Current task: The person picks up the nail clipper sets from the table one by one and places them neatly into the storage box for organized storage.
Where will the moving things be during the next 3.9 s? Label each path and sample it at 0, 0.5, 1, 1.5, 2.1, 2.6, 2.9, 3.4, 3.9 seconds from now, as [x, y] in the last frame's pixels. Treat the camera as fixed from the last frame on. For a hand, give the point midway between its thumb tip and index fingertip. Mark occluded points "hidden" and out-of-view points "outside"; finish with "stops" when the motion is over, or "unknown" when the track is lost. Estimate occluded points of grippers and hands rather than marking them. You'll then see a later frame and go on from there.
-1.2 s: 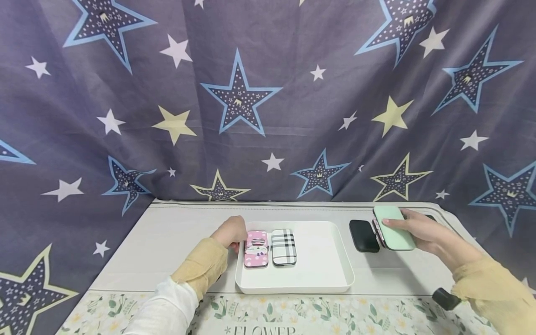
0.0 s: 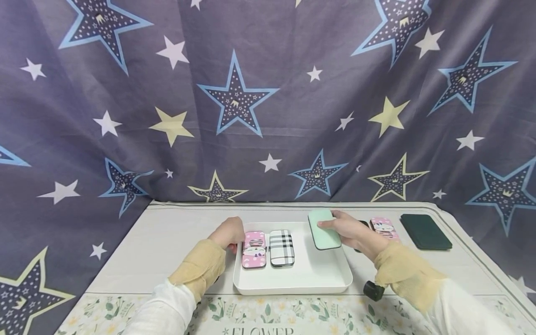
mint green nail clipper case: [324, 229] [314, 239] [308, 244] stops
right hand: [313, 218] [304, 229] [301, 235] [300, 236] [303, 237] [305, 238] stops

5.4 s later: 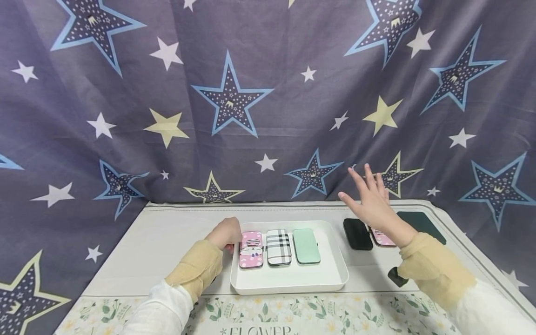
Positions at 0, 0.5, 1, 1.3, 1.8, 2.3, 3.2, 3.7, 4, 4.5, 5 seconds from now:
right hand: [337, 181] [345, 187] [335, 203] [331, 213] [338, 221] [338, 222] [340, 219] [341, 219] [342, 219] [341, 219] [341, 208]

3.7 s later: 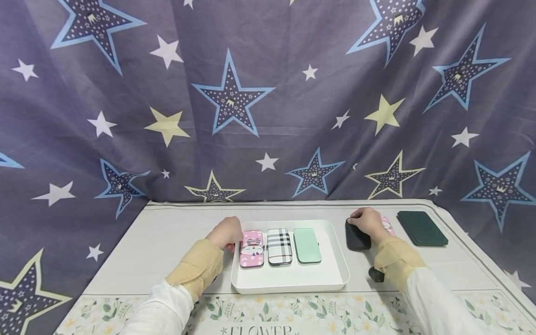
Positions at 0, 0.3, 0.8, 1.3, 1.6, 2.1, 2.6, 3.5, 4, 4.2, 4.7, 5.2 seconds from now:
black nail clipper case: [358, 235] [359, 235] [356, 233] [357, 225] [351, 221] [332, 219] [309, 222] [273, 230] [262, 236] [260, 237] [254, 243] [251, 246]
right hand: [342, 218] [343, 219] [342, 218] [342, 207] [337, 203] [316, 201] [293, 204] [258, 211] [248, 216] [246, 219] [241, 225] [238, 228]

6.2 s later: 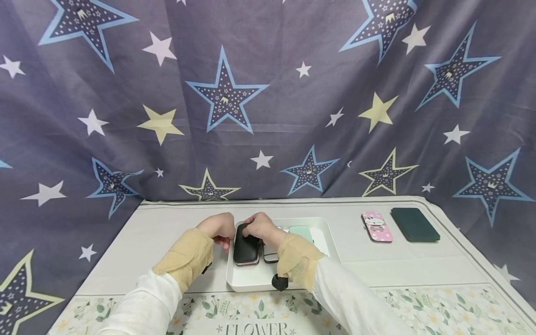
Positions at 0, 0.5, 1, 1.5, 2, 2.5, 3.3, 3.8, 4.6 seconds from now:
right hand: [238, 230] [239, 229] [237, 228] [242, 233] [243, 233] [237, 216] [281, 177] [319, 158] [370, 166]

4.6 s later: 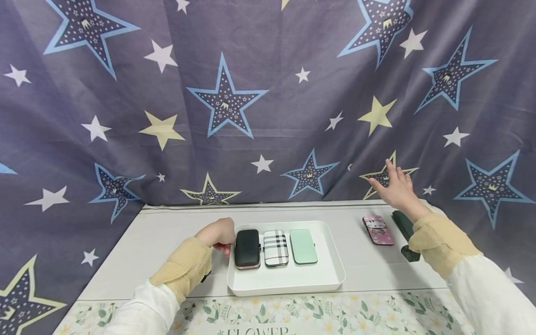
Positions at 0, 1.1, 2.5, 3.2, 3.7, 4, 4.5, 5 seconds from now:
pink cartoon nail clipper case: [379, 230] [379, 230] [376, 231] [375, 229] [375, 228] [375, 227] [373, 225] [369, 217]
right hand: [370, 169] [368, 211] [370, 220] [369, 220] [372, 218] [373, 218] [371, 218] [362, 210]

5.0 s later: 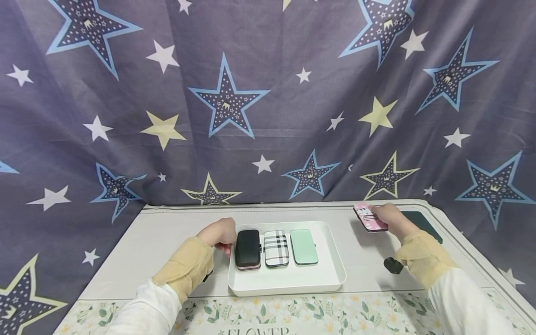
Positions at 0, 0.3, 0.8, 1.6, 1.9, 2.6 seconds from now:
pink cartoon nail clipper case: [370, 218] [365, 210] [350, 206] [327, 208] [314, 214] [292, 233]
right hand: [362, 211] [355, 204] [342, 198] [320, 199] [307, 203] [285, 222]

